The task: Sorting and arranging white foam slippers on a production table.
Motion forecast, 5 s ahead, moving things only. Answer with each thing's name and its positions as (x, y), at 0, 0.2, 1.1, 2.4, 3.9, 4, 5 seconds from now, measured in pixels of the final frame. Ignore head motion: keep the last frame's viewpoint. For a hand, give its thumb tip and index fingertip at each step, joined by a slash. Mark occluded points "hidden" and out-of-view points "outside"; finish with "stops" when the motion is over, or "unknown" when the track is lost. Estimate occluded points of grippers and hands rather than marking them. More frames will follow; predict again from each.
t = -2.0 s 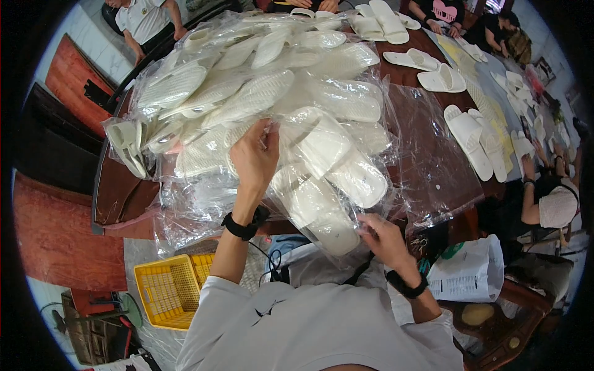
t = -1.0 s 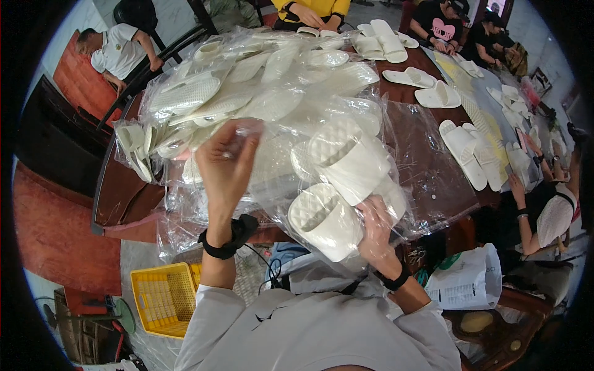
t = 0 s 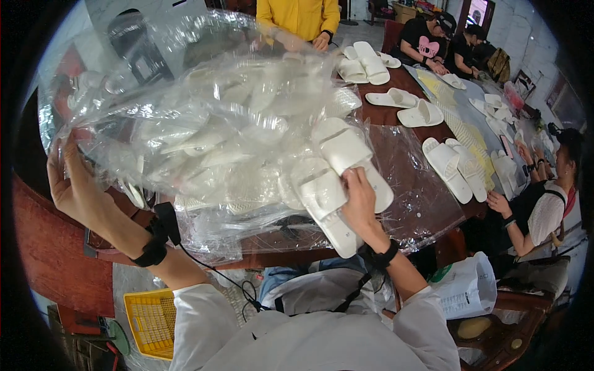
white foam slipper: (351, 162) (344, 160) (363, 200) stops
white foam slipper: (326, 204) (317, 204) (335, 246) stops
clear plastic bag: (200, 125) (281, 141) (383, 223) (392, 206) (400, 198) (402, 198) (409, 190)
left hand: (72, 138)/(68, 130) (164, 112)/(165, 101) (343, 171)/(337, 166) (343, 172)/(324, 165) (341, 167)/(328, 163) (342, 168)/(329, 163) (344, 180)/(336, 168)
right hand: (341, 189)/(345, 177) (332, 198)/(335, 174) (440, 200)/(434, 200) (429, 211)/(428, 215) (377, 262)/(377, 256) (377, 265)/(377, 259) (415, 174)/(420, 160)

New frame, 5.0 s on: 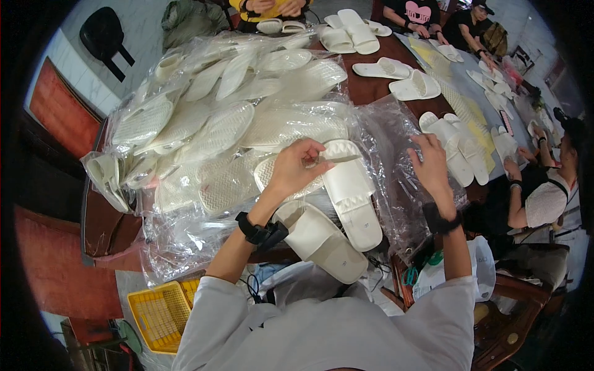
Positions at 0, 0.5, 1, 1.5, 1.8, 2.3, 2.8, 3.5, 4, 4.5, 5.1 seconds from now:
white foam slipper: (351, 193) (349, 184) (348, 185) (317, 170) (320, 168) (325, 174) (331, 184) stops
white foam slipper: (322, 241) (322, 241) (317, 242) (272, 206) (269, 205) (275, 209) (274, 205) (281, 209) stops
thin plastic tag fastener: hidden hidden hidden hidden hidden hidden (312, 221) (333, 223) stops
left hand: (329, 165)/(319, 151) (330, 168)/(320, 153) (313, 246)/(298, 222) (260, 194)/(256, 175) (259, 200)/(258, 189) (299, 231)/(305, 215) (301, 225)/(308, 208) (323, 226)/(329, 213) (322, 226)/(326, 220) stops
right hand: (410, 154)/(415, 138) (331, 202)/(340, 195) (335, 200)/(339, 194) (309, 187)/(309, 180) (320, 195)/(317, 186) (327, 203)/(323, 195) (320, 223)/(330, 211) (339, 227)/(344, 223) stops

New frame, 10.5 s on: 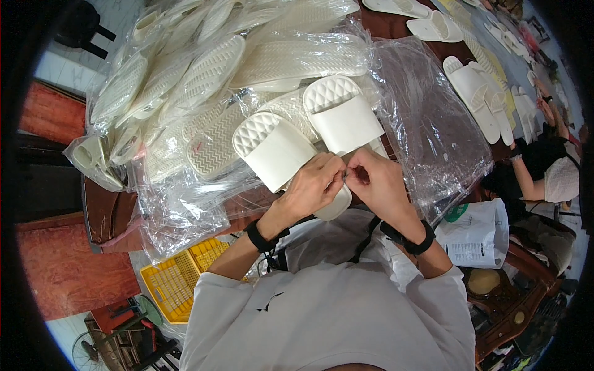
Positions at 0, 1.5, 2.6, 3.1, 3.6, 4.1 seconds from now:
white foam slipper: (288, 162) (266, 179) (278, 182) (264, 202) (264, 202) (310, 191)
thin plastic tag fastener: (346, 170) (306, 194) (296, 185) (311, 181) hidden hidden
left hand: (337, 177)/(338, 172) (300, 197)/(299, 194) (282, 188)/(284, 185) (287, 188)/(286, 186) (103, 308)/(98, 309) (279, 200)/(265, 181)
right hand: (350, 172)/(354, 165) (308, 177)/(340, 144) (352, 181)/(362, 165) (331, 187)/(330, 177) (342, 173)/(352, 152) (329, 180)/(338, 146)

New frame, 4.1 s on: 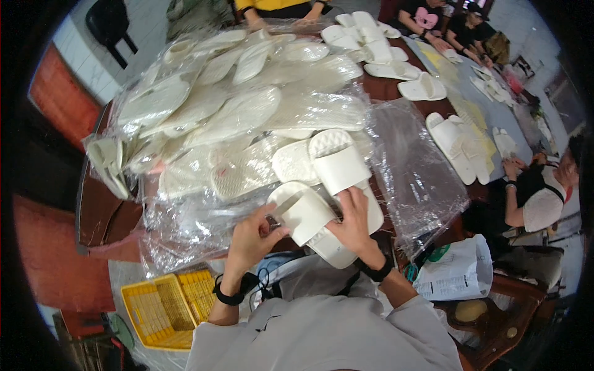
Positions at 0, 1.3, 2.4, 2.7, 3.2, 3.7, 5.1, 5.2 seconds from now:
white foam slipper: (345, 178) (466, 125) (463, 118) stops
white foam slipper: (312, 223) (443, 136) (432, 130) stops
clear bag of plastic tag fasteners: (218, 227) (218, 227) (237, 224) (244, 221) (246, 209) (257, 209) (260, 216) (260, 216)
left hand: (284, 229)/(272, 212) (288, 182)/(303, 192) (276, 232)/(275, 213) (278, 232)/(277, 219) (260, 198)/(259, 193) (280, 229)/(279, 225) (363, 116)/(352, 106) (362, 115)/(353, 106)
right hand: (325, 218)/(335, 189) (451, 118)/(460, 118) (320, 246)/(320, 245) (326, 242)/(331, 241) (309, 202)/(313, 198) (305, 201)/(313, 194) (364, 177)/(384, 151) (363, 177)/(385, 152)

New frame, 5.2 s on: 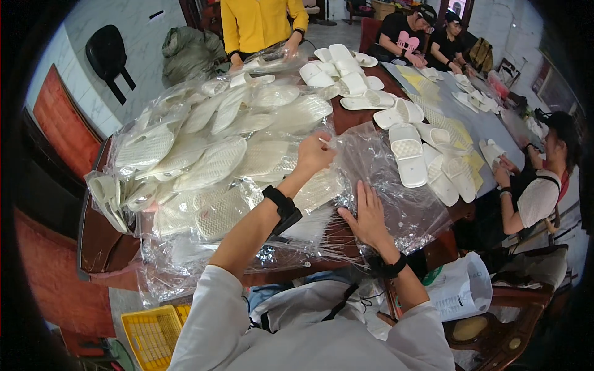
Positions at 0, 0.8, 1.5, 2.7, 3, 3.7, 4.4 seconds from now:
clear plastic bag: (390, 190) (371, 216) stops
pair of white slippers in clear bag: (212, 164) (212, 164) (230, 126) (342, 118) (274, 121) (273, 203) (276, 218)
left hand: (337, 149)/(328, 141) (237, 184)/(216, 142) (213, 93)/(213, 84) outside outside (194, 109)/(189, 104) (200, 115)/(200, 112)
right hand: (340, 210)/(361, 182) (338, 217)/(340, 201) (287, 200)/(288, 179) (326, 181)/(341, 157) (344, 125)/(347, 102) (311, 223)/(313, 213) (285, 242)/(279, 226)

